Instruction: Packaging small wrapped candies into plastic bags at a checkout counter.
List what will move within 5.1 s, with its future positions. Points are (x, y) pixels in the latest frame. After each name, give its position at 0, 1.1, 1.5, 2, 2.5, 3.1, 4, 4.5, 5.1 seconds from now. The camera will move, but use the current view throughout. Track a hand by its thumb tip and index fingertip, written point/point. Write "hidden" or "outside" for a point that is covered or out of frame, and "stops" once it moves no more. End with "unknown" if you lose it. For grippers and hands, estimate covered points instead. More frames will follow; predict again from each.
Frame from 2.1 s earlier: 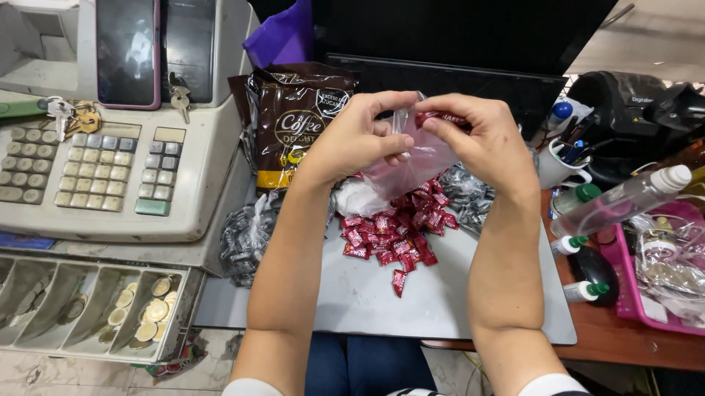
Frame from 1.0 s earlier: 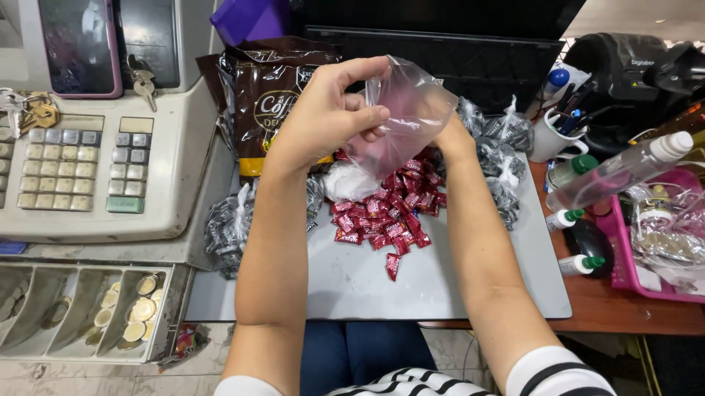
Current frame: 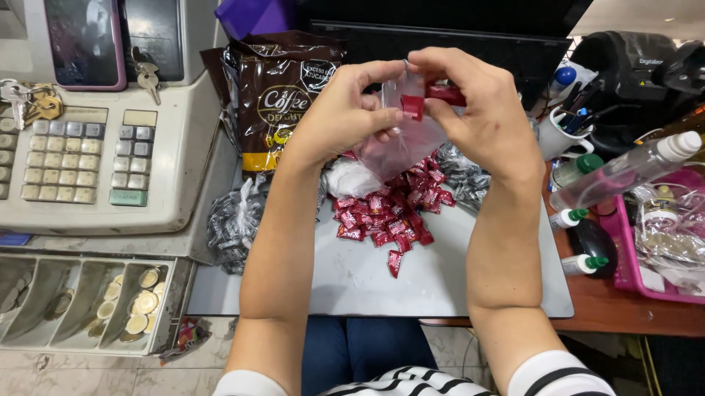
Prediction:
clear plastic bag: (402, 137) (402, 114) (404, 114) (408, 128) (408, 128) (406, 116) (395, 134) (413, 77) (303, 18)
handful of red wrapped candies: hidden hidden (473, 47) (436, 77) (423, 99) hidden hidden hidden hidden
left hand: (405, 115)/(408, 66) (385, 104)/(385, 58) (389, 106)/(389, 61) (399, 113)/(401, 67) (401, 112)/(401, 65) (392, 108)/(392, 62) (389, 101)/(402, 67) (390, 46)/(438, 112) (331, 23)/(338, 54)
right hand: (437, 104)/(413, 58) (433, 111)/(428, 98) (468, 60)/(485, 33) (427, 82)/(424, 64) (425, 82)/(412, 68) (451, 121)/(437, 112) (390, 125)/(405, 55) (417, 79)/(433, 97) (425, 59)/(403, 80)

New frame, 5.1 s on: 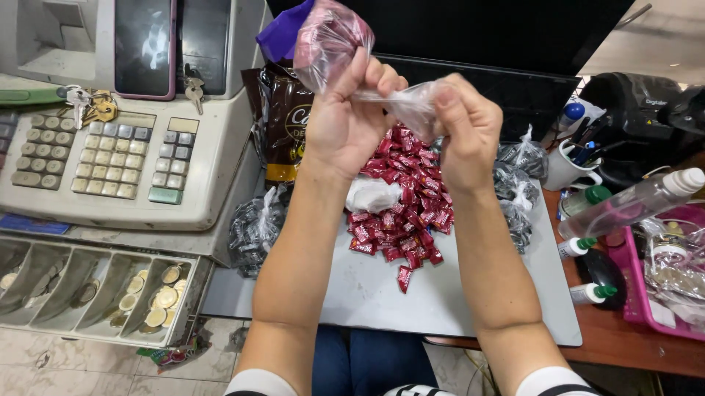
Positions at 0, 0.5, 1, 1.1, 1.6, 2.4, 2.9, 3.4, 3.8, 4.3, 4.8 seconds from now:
clear plastic bag: (336, 49) (351, 54) (428, 132) (427, 137) (424, 141) (400, 118) (414, 120) (436, 122) (480, 145) (514, 135) (514, 135)
left hand: (360, 55)/(364, 81) (387, 64)/(399, 85) (410, 104)/(415, 102) (429, 99)/(432, 96) (424, 112)/(455, 78) (415, 98)/(413, 97) (427, 102)/(428, 86) (454, 103)/(452, 93) (462, 138)/(451, 96) (424, 137)/(410, 111) (382, 157)/(381, 156)
right hand: (440, 89)/(420, 107) (417, 108)/(406, 104) (433, 106)/(427, 104) (440, 97)/(436, 100) (439, 87)/(477, 83) (422, 98)/(418, 92) (438, 91)/(440, 76) (465, 85)/(459, 91) (544, 79)/(533, 84) (406, 177)/(405, 171) (395, 187)/(393, 183)

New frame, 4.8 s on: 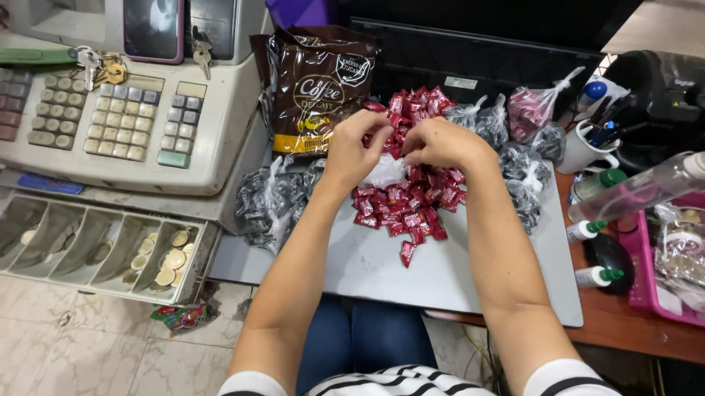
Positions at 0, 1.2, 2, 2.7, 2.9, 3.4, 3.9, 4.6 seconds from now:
clear plastic bag: hidden hidden hidden (385, 166) (391, 160) (413, 143) (432, 113) (430, 140)
left hand: (394, 128)/(393, 127) (387, 148)/(385, 147) (383, 158)/(382, 159) (382, 157)/(384, 154) (387, 157)/(387, 154) (376, 156)/(385, 154) (421, 155)/(375, 82) (384, 132)/(372, 104)
right hand: (406, 161)/(404, 157) (395, 169)/(395, 159) (406, 136)/(403, 140) (387, 150)/(392, 152) (395, 143)/(399, 146) (431, 133)/(420, 129) (456, 120)/(466, 130) (470, 144)/(482, 140)

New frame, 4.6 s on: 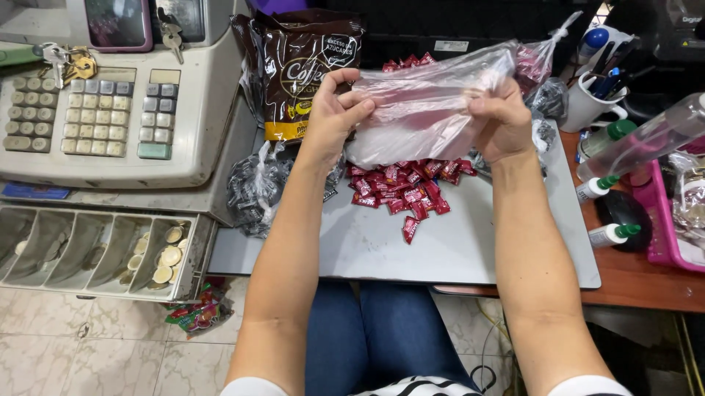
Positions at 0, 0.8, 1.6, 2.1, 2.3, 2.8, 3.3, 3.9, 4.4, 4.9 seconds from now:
clear plastic bag: (424, 108) (394, 98) (402, 131) (391, 154) (400, 159) (399, 163) (431, 147) (430, 149) (435, 169) (422, 170)
handful of red wrapped candies: hidden hidden hidden (462, 95) (455, 91) (424, 122) hidden hidden hidden hidden
handful of red wrapped candies: hidden hidden hidden hidden hidden hidden hidden hidden (448, 118) (432, 127)
left hand: (374, 105)/(359, 77) (347, 85)/(304, 52) (373, 113)/(382, 117) (364, 123)/(386, 121) (384, 128)/(404, 123) (414, 138)/(413, 96) (423, 148)/(429, 98) (408, 147)/(425, 107) (422, 161)/(433, 117) (416, 153)/(427, 108)
right hand: (467, 107)/(480, 101) (444, 95)/(462, 65) (440, 128)/(445, 102) (445, 100)/(451, 90) (435, 94)/(447, 80) (406, 135)/(408, 118) (470, 94)/(474, 84) (455, 145)/(456, 138) (448, 119)/(461, 101) (434, 126)/(444, 116)

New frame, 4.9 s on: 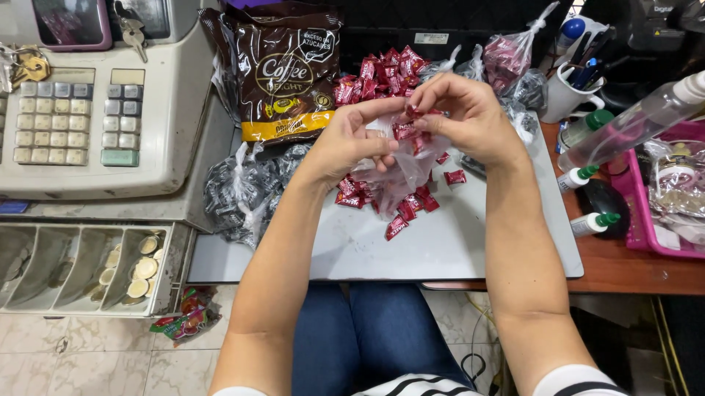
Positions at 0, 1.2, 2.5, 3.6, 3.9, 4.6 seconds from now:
clear plastic bag: (405, 167) (430, 55) (404, 81) (390, 47) (388, 45) (401, 65)
handful of red wrapped candies: hidden hidden hidden (430, 88) (460, 34) (414, 7)
left hand: (398, 151)/(407, 104) (423, 46)/outside (408, 66)/(413, 1) (371, 31)/outside (377, 33)/outside (393, 48)/outside
right hand: (416, 122)/(425, 111) (454, 166)/(444, 159) (410, 42)/outside (428, 104)/(423, 95) (456, 39)/(458, 13) (418, 22)/outside

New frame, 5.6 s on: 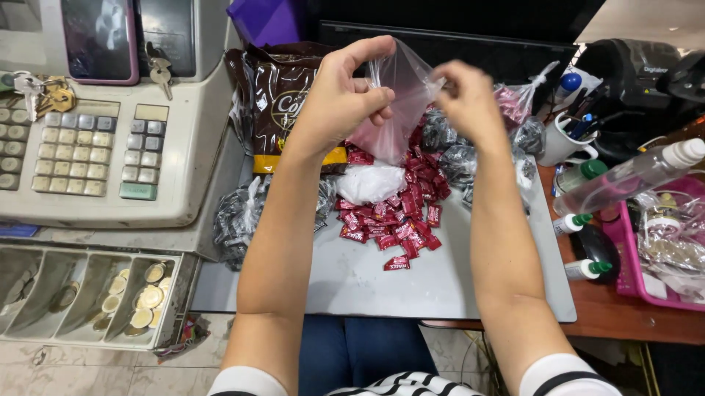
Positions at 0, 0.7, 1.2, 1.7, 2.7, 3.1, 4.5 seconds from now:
clear plastic bag: (397, 105) (389, 99) (427, 154) (443, 147) (426, 204) (403, 203) (395, 199)
handful of red wrapped candies: hidden (444, 89) (453, 114) (498, 151) hidden hidden hidden
left hand: (390, 95)/(392, 43) (381, 90)/(382, 40) (428, 132)/(448, 64) (443, 152)/(466, 76) (410, 204)/(429, 145) (392, 187)/(398, 150) (376, 179)/(384, 140)
right hand: (436, 94)/(428, 80) (443, 82)/(443, 75) (463, 94)/(456, 97) (504, 92)/(502, 85) (419, 154)/(418, 147) (443, 111)/(441, 97) (413, 130)/(413, 112)

